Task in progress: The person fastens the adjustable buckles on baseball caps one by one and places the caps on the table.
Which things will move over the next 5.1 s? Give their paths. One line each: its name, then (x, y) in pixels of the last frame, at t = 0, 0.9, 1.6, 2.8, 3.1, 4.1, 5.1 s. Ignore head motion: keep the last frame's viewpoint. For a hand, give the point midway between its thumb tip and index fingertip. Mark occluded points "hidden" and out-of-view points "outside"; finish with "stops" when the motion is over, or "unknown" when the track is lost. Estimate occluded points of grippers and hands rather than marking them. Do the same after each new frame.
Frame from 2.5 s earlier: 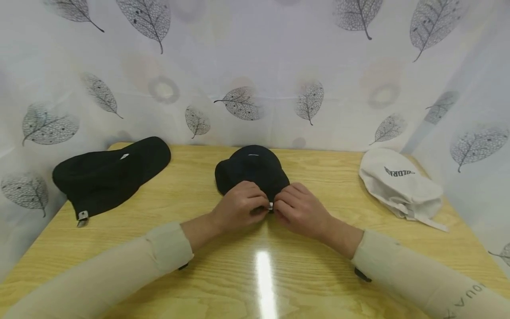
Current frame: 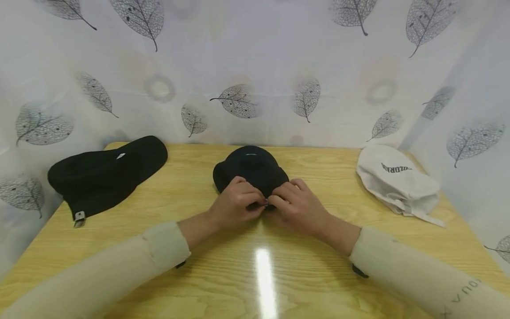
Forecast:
navy baseball cap: (250, 172) (254, 175) (259, 174) (313, 174) (331, 174) (355, 176) (355, 177)
black baseball cap with white R: (105, 175) (105, 175) (105, 175) (105, 175) (105, 175) (111, 174) (122, 176)
left hand: (264, 205) (266, 210) (250, 196) (147, 186) (126, 181) (97, 176) (121, 183)
right hand: (269, 207) (275, 203) (278, 202) (337, 197) (355, 199) (377, 204) (351, 201)

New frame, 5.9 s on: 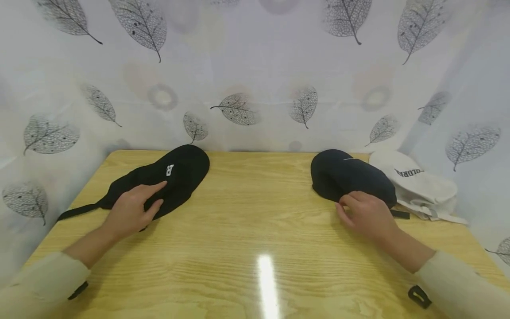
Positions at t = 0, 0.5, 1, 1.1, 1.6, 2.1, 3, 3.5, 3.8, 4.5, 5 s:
black baseball cap with white R: (158, 184) (186, 184) (208, 183) (213, 183) (245, 183) (250, 185) (247, 184) (253, 182) (256, 182) stops
left hand: (163, 193) (194, 195) (219, 195) (224, 196) (256, 197) (226, 188) (185, 211) (202, 216) (211, 227) (204, 213) (215, 238)
right hand: (340, 205) (326, 208) (310, 209) (307, 210) (287, 217) (285, 220) (249, 235) (254, 236) (262, 231) (266, 226) (269, 222)

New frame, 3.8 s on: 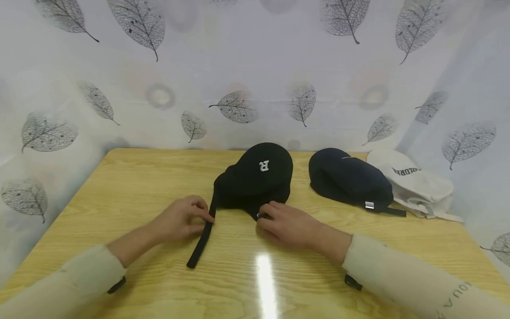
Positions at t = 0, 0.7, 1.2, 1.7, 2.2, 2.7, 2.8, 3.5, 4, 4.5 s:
left hand: (209, 225) (202, 211) (214, 236) (223, 228) (235, 232) (239, 234) (238, 231) (244, 227) (244, 221) (247, 218)
right hand: (261, 229) (265, 224) (267, 220) (266, 220) (268, 221) (267, 221) (267, 220) (270, 220) stops

